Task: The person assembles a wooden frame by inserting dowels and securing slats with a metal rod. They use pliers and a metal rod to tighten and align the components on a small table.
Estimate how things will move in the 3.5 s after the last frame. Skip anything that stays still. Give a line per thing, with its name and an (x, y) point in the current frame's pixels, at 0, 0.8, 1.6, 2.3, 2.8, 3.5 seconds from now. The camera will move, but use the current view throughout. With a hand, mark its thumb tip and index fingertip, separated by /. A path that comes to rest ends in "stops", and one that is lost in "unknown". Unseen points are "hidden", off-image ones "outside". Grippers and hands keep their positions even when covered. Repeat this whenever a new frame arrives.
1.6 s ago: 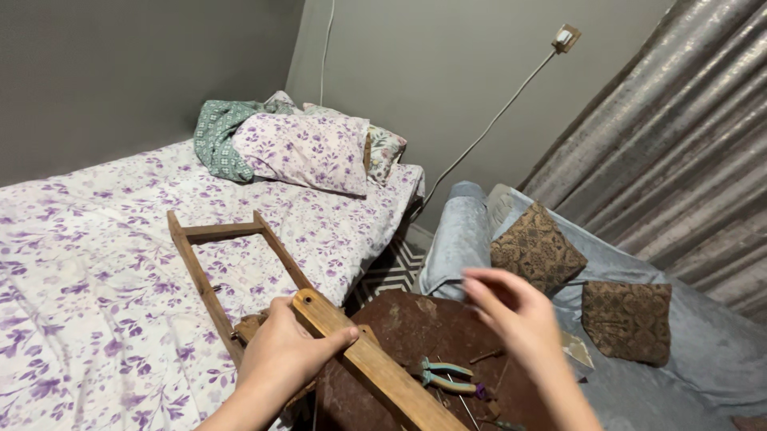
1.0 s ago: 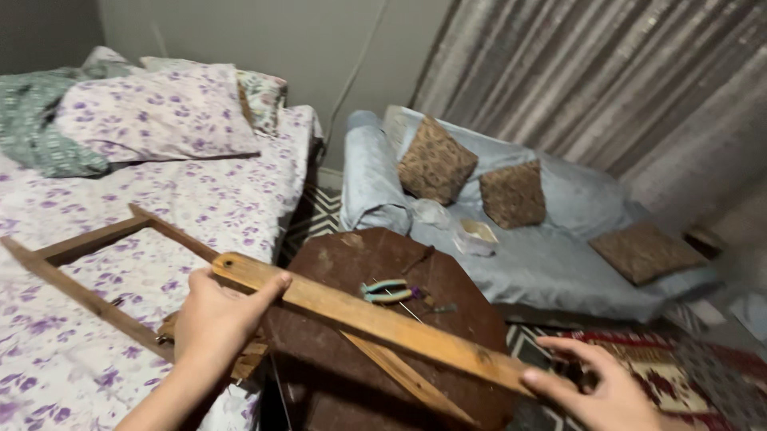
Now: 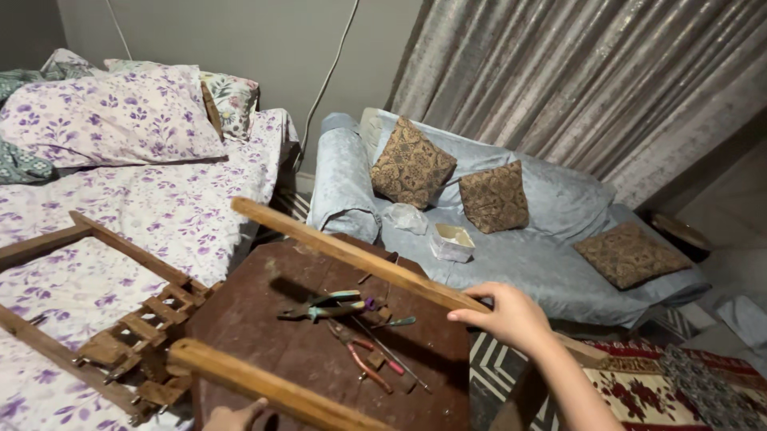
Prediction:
U-shaped wooden frame: (413, 284) (357, 306) (349, 326) (353, 294) (361, 298) (366, 296)
left hand: (259, 419)/(260, 399) outside outside outside outside (318, 152)/(342, 207)
right hand: (451, 320)/(465, 301) (429, 331)/(424, 325) (426, 347)/(426, 334) (419, 319)/(422, 306) (447, 296)/(439, 276) (428, 293)/(416, 286)

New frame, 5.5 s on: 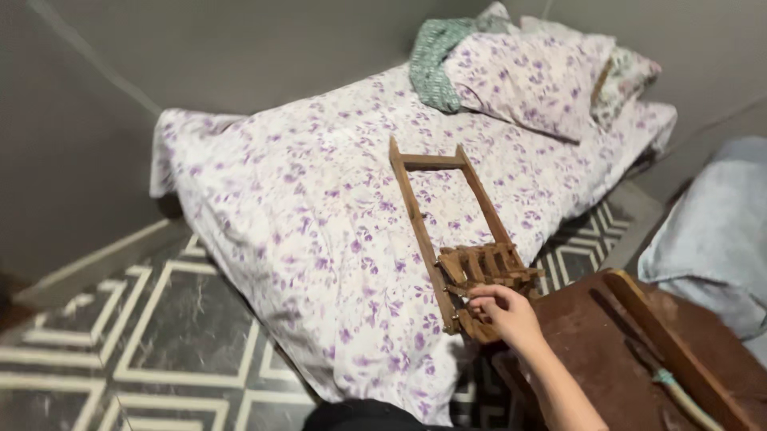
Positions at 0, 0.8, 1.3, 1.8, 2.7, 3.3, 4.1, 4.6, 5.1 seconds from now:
U-shaped wooden frame: (683, 365) (683, 365) (683, 365) (683, 365) (683, 365) (683, 365) (740, 369) (763, 368) (758, 377)
wooden frame with hinged slats: (479, 263) (485, 219) (497, 199) (540, 202) (598, 260) (607, 261) (569, 265) (601, 268) (626, 289)
left hand: (211, 42)/outside (252, 184)/(251, 158) (345, 221)/(354, 213) (476, 252)/(501, 207) (578, 298)/(565, 281) (574, 320)/(557, 263) (556, 312)/(523, 265) (596, 311)/(555, 267) (634, 344)/(595, 275)
right hand: (481, 301)/(472, 293) (449, 237)/(461, 242) (490, 214)/(508, 219) (533, 223)/(556, 230) (597, 341)/(609, 332) (584, 347)/(595, 335) outside outside outside

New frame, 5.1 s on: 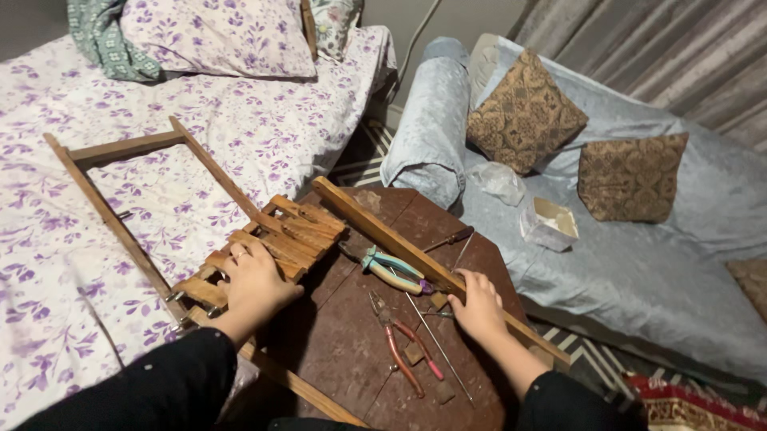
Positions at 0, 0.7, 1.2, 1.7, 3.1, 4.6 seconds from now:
wooden frame with hinged slats: (264, 245) (252, 255) (233, 255) (237, 251) (236, 240) (250, 240)
teal and cream handled pliers: (383, 265) (381, 265) (375, 276) (486, 249) (474, 270) (474, 270)
left hand: (301, 290)/(251, 242) (230, 293)/(233, 273) (247, 313)/(238, 281) (246, 322)/(238, 278) (254, 322)/(239, 273) (279, 315)/(251, 275)
right hand: (450, 297)/(459, 271) (393, 298)/(401, 274) (392, 288)/(398, 281) (509, 273)/(513, 268) (299, 271)/(291, 257) (296, 302)/(306, 288)

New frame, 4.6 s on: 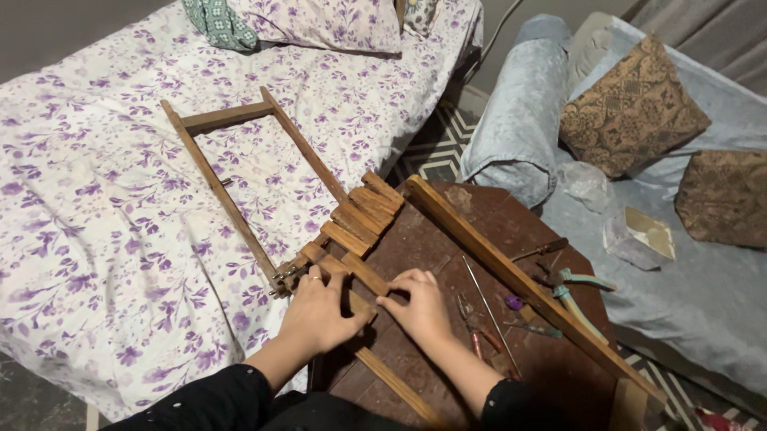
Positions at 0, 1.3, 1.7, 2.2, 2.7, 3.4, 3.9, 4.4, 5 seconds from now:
U-shaped wooden frame: (525, 285) (525, 285) (525, 285) (525, 285) (525, 285) (525, 285) (525, 285) (528, 270) (566, 292)
wooden frame with hinged slats: (342, 233) (341, 243) (340, 248) (343, 246) (345, 247) (343, 251) (352, 249) (349, 234) (344, 230)
left hand: (369, 316)/(340, 269) (351, 334)/(351, 279) (349, 338)/(351, 281) (356, 335)/(350, 280) (347, 335)/(350, 284) (334, 319)/(348, 290) (335, 306)/(350, 286) (318, 278)/(348, 263) (329, 269)/(345, 264)
right hand: (380, 301)/(391, 287) (406, 296)/(402, 300) (350, 228)/(342, 201) (405, 275)/(406, 271) (388, 215)/(369, 182) (456, 309)/(453, 306) (403, 369)/(408, 348) (428, 422)/(419, 377) outside/(464, 390)

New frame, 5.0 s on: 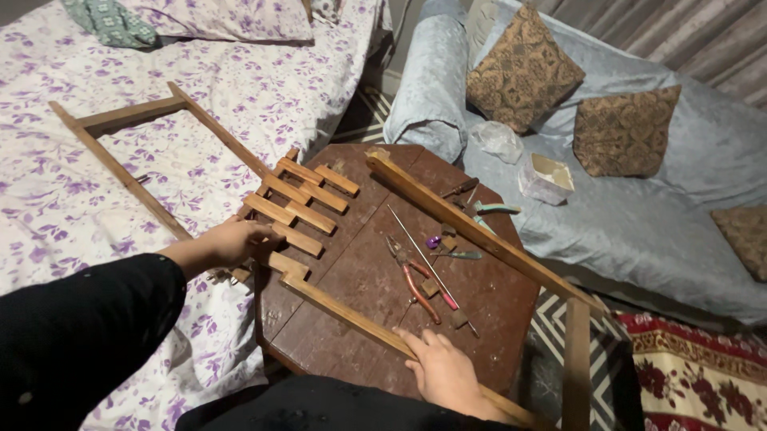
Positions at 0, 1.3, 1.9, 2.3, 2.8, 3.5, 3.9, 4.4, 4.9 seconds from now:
U-shaped wooden frame: (479, 233) (443, 209) stops
wooden frame with hinged slats: (276, 206) (277, 207) (273, 211) (268, 206) (276, 200) (282, 187) (283, 193) (290, 193) (291, 197)
long thin metal rod: (430, 268) (430, 268) (426, 273) (428, 259) (365, 297) (242, 379) (236, 384) (219, 380) (224, 388)
left hand: (264, 245)/(281, 239) (285, 316)/(290, 265) (280, 318)/(288, 269) (266, 308)/(285, 263) (274, 276)/(291, 248) (267, 259)/(305, 227) (273, 264)/(305, 242) (282, 256)/(312, 242) (278, 260)/(313, 247)
right hand: (409, 364)/(398, 326) (430, 318)/(430, 310) (464, 334)/(465, 319) (480, 306)/(472, 303) outside/(390, 417) outside outside outside outside

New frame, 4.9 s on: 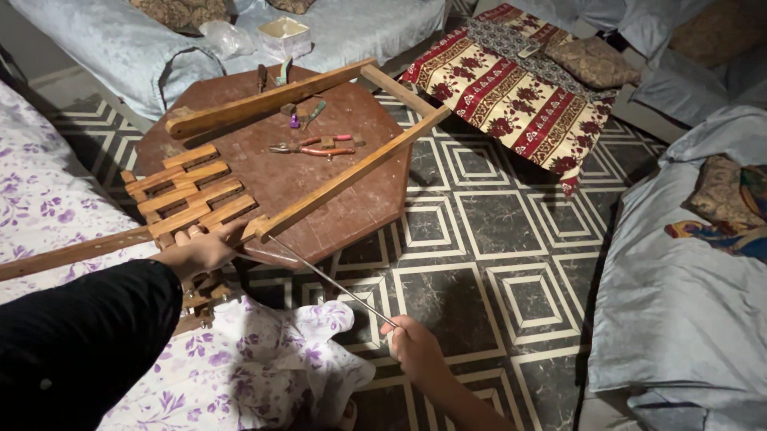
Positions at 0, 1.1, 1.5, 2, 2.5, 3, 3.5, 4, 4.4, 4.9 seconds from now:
wooden frame with hinged slats: (177, 213) (178, 219) (177, 218) (180, 215) (181, 214) (178, 216) (169, 216) (178, 218) (191, 221) (198, 216)
long thin metal rod: (333, 283) (314, 289) (315, 288) (316, 286) (304, 278) (298, 277) (293, 275) (322, 264) stops
small wooden spacer block: (327, 142) (327, 142) (327, 142) (327, 142) (327, 142) (327, 142) (327, 142) (327, 142) (318, 144) (307, 146)
left hand: (235, 256)/(241, 223) (253, 243)/(233, 229) (252, 242)/(230, 228) (255, 241)/(236, 226) (256, 240)/(240, 225) (273, 249)/(239, 227) (282, 249)/(228, 228) (286, 260)/(231, 235) (297, 263)/(231, 236) (305, 265)/(229, 232)
right hand: (397, 328)/(384, 334) (357, 343)/(357, 346) (359, 342)/(359, 346) (362, 341)/(360, 347) (340, 329)/(342, 333) (333, 330)/(339, 335) (338, 313)/(342, 320) (372, 194)/(364, 195) (331, 147)/(347, 147) (306, 152)/(303, 150)

